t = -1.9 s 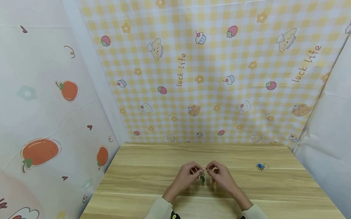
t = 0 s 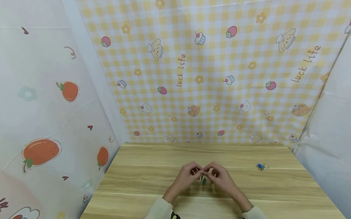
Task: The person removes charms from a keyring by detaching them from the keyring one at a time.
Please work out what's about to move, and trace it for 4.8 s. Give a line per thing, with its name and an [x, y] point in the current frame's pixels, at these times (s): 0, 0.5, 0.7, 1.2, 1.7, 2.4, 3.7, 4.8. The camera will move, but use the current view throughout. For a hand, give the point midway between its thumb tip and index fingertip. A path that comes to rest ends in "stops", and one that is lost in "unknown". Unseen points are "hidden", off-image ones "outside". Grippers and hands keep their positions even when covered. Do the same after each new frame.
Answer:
green charm with ring: [204, 181] [205, 181] [205, 181] [204, 180] [208, 169] [217, 169] [241, 168] [255, 172]
metal keyring with keys: [201, 176] [202, 177] [202, 177] [201, 177] [202, 179] [198, 174] [185, 166] [174, 169]
left hand: [203, 173] [204, 173] [203, 174] [202, 174] [202, 177] [199, 173] [184, 164] [170, 166]
right hand: [203, 174] [204, 175] [204, 174] [204, 174] [208, 169] [219, 164] [244, 163] [266, 170]

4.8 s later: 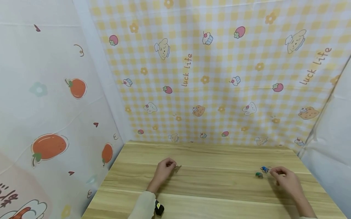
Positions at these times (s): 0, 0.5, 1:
green charm with ring: [259, 175] [267, 177] [268, 178]
left hand: [174, 165] [169, 166] [166, 167]
right hand: [271, 172] [281, 177] [284, 181]

